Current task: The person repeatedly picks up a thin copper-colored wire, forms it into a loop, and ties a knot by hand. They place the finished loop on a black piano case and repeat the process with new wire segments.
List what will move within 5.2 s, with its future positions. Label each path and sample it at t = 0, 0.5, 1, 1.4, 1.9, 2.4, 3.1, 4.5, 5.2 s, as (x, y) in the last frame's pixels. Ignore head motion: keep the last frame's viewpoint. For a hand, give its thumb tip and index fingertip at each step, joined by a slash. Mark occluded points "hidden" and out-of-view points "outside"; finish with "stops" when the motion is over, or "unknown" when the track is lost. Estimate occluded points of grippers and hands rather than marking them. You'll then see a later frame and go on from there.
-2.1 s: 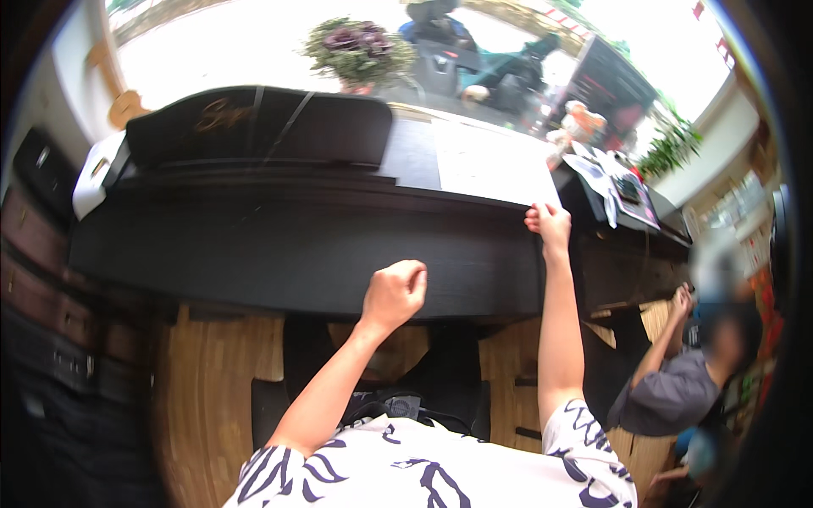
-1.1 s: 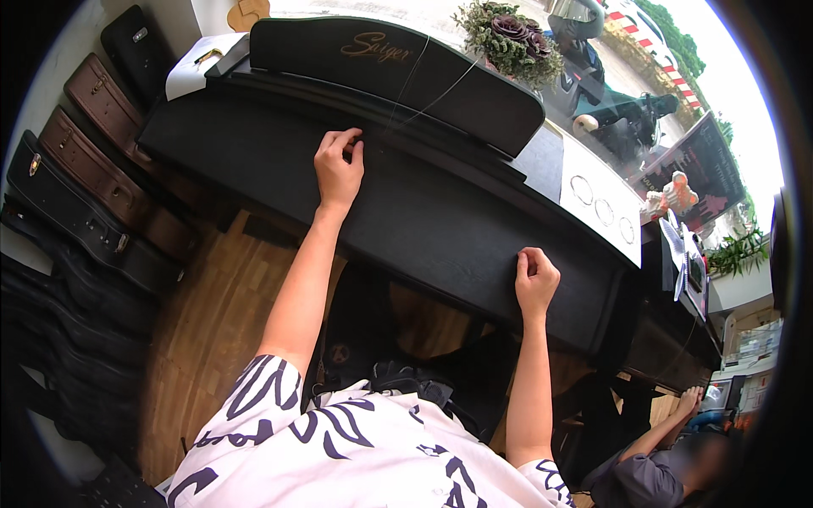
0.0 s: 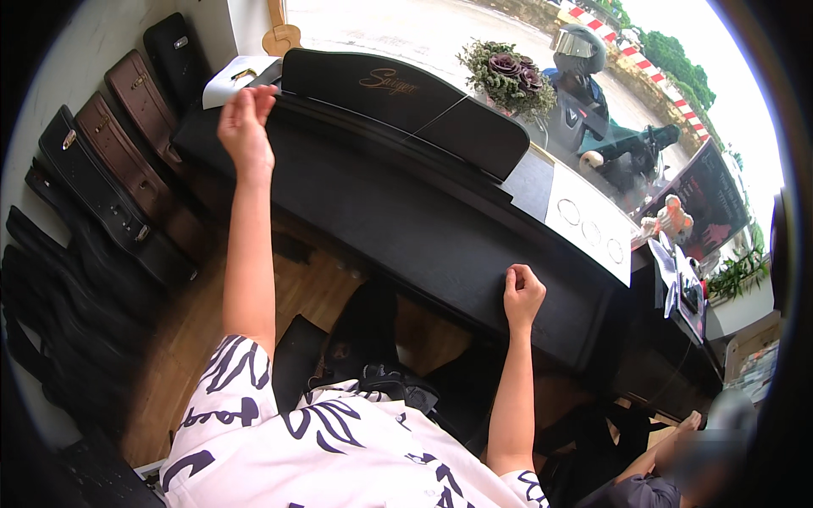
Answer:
thin metal wire: (274, 91) (288, 170) (448, 335) (452, 333) (453, 354) (472, 368) (477, 363) (467, 360) (482, 362)
left hand: (240, 93)/(250, 90) (276, 176)/(281, 163) (449, 344)/(455, 337) (439, 342)/(443, 340) (445, 363)/(444, 359) (452, 390)/(452, 391) (461, 368)/(464, 365) (443, 373)/(446, 374) (446, 386)/(454, 380)
right hand: (512, 268)/(512, 270) (511, 275)/(510, 275) (451, 348)/(440, 348) (466, 365)/(459, 390) (457, 384)/(449, 400) (480, 371)/(467, 385) (480, 381)/(476, 406) (455, 369)/(444, 388) (473, 376)/(449, 375)

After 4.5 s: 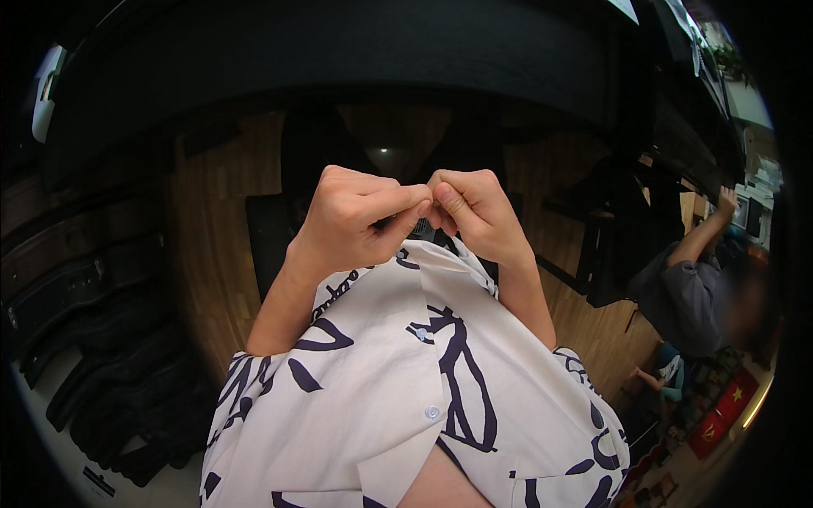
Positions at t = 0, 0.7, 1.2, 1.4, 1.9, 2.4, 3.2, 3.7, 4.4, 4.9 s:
thin metal wire: (434, 192) (462, 186) (458, 174) (449, 213) (479, 192) (448, 206) (475, 172) (465, 175) stops
left hand: (418, 198)/(422, 200) (435, 206)/(442, 194) (431, 192)/(427, 191) (437, 194)/(431, 195) (438, 208)/(436, 209) (427, 197)/(422, 199) (444, 191)/(451, 188) (435, 179)/(446, 162) (437, 175)/(446, 188) (447, 209)/(456, 178)
right hand: (434, 183)/(432, 215) (462, 198)/(423, 206) (447, 192)/(451, 216) (456, 234)/(463, 262) (460, 200)/(422, 197) (452, 220)/(472, 247) (522, 171)/(524, 213) (502, 180)/(511, 218) (497, 183)/(507, 220) (496, 184)/(503, 216)

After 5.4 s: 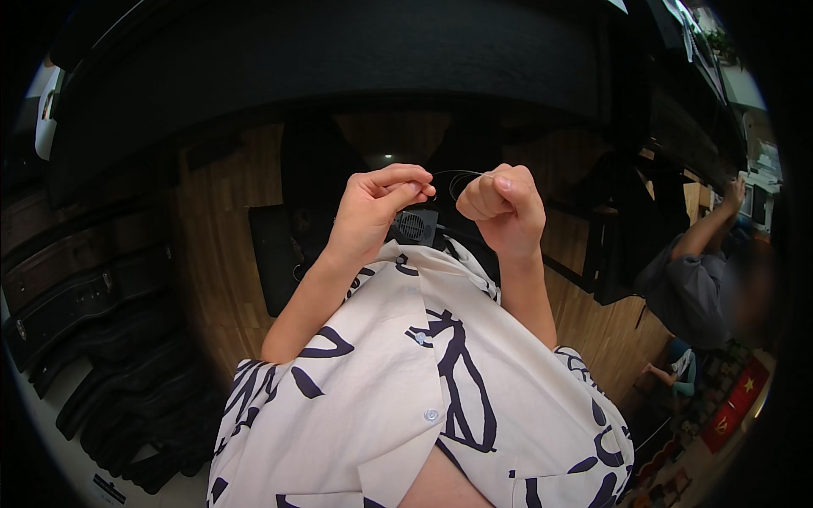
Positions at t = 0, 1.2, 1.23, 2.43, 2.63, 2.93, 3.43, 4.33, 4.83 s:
thin metal wire: (459, 183) (446, 182) (448, 182) (456, 175) (447, 173) (447, 165) (442, 172) (514, 141) (496, 163)
left hand: (419, 185)/(429, 174) (427, 182)/(437, 168) (427, 183)/(438, 170) (434, 226)/(449, 192) (436, 194)/(444, 172) (432, 163)/(443, 187) (431, 152)/(421, 183) (493, 121)/(499, 125) (469, 137)/(482, 132)
right hand: (502, 179)/(512, 214) (480, 181)/(493, 214) (480, 180)/(493, 213) (480, 173)/(489, 212) (455, 174)/(470, 209) (455, 162)/(460, 193) (460, 169)/(451, 169) (538, 138)/(530, 139) (510, 136)/(502, 135)

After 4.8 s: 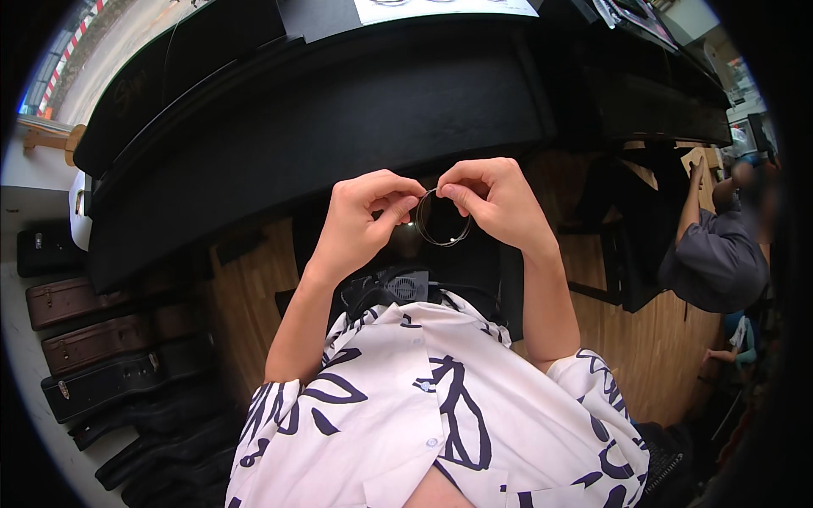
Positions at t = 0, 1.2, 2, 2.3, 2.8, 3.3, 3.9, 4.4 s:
thin metal wire: (442, 217) (429, 203) (424, 200) (432, 205) (423, 182) outside outside hidden
left hand: (413, 203)/(423, 195) (402, 199)/(412, 199) (400, 210)/(403, 209) (402, 213)/(401, 206) (388, 186)/(396, 186) (387, 143)/(390, 142) (394, 147)/(396, 146) (186, 110)/(167, 108)
right hand: (447, 190)/(442, 191) (446, 184)/(440, 191) (443, 186)/(438, 188) (444, 183)/(438, 188) (446, 166)/(440, 170) outside outside (334, 71)/(333, 74)

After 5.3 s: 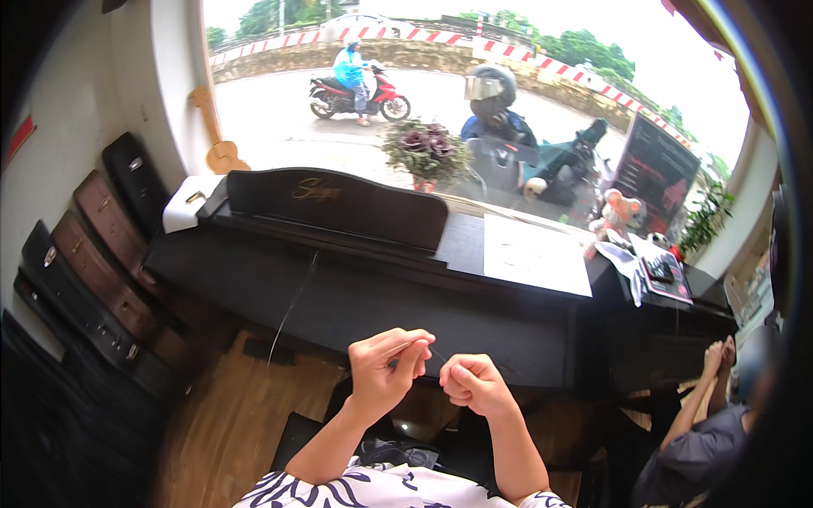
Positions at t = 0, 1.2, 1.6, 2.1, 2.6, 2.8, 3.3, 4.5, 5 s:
thin metal wire: (292, 305) (460, 418) (444, 426) (443, 428) (458, 419) (443, 427) (447, 437) (487, 420) (451, 438)
left hand: (423, 338)/(429, 340) (452, 421)/(457, 423) (419, 416)/(425, 413) (412, 431)/(416, 425) (431, 446)/(428, 443) (427, 442)/(426, 443) (419, 427)/(420, 426) (447, 448)/(450, 444) (434, 424)/(434, 417)
right hand: (456, 366)/(446, 386) (458, 425)/(450, 418) (454, 451)/(449, 468) (437, 459)/(420, 468) (435, 435)/(426, 428) (434, 447)/(432, 454) (457, 462)/(446, 483) (462, 431)/(450, 434) (451, 457)/(466, 470)

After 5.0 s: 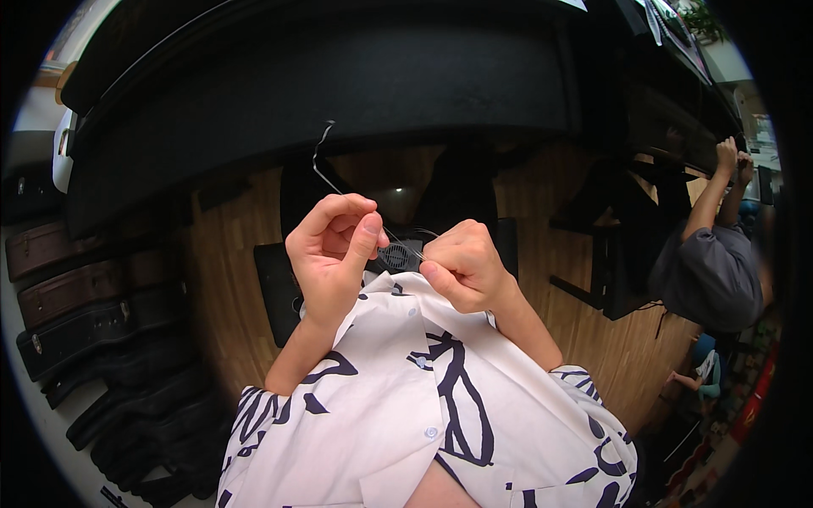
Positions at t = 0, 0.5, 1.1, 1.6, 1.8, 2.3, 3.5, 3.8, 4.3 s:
thin metal wire: (406, 246) (413, 249) (426, 241) (429, 243) (433, 234) (433, 220) (441, 212) stops
left hand: (377, 221)/(374, 209) (404, 221)/(394, 195) (393, 210)/(394, 205) (405, 228)/(406, 223) (422, 243)/(426, 239) (428, 238)/(432, 210) (405, 214)/(410, 199) (416, 223)/(415, 185) (430, 231)/(429, 199)
right hand: (424, 266)/(453, 281) (426, 273)/(453, 289) (456, 261)/(482, 269) (467, 250)/(490, 262) (463, 232)/(481, 256) (447, 225)/(467, 251) (474, 197)/(490, 232) (470, 199)/(485, 235) (462, 210)/(478, 247)

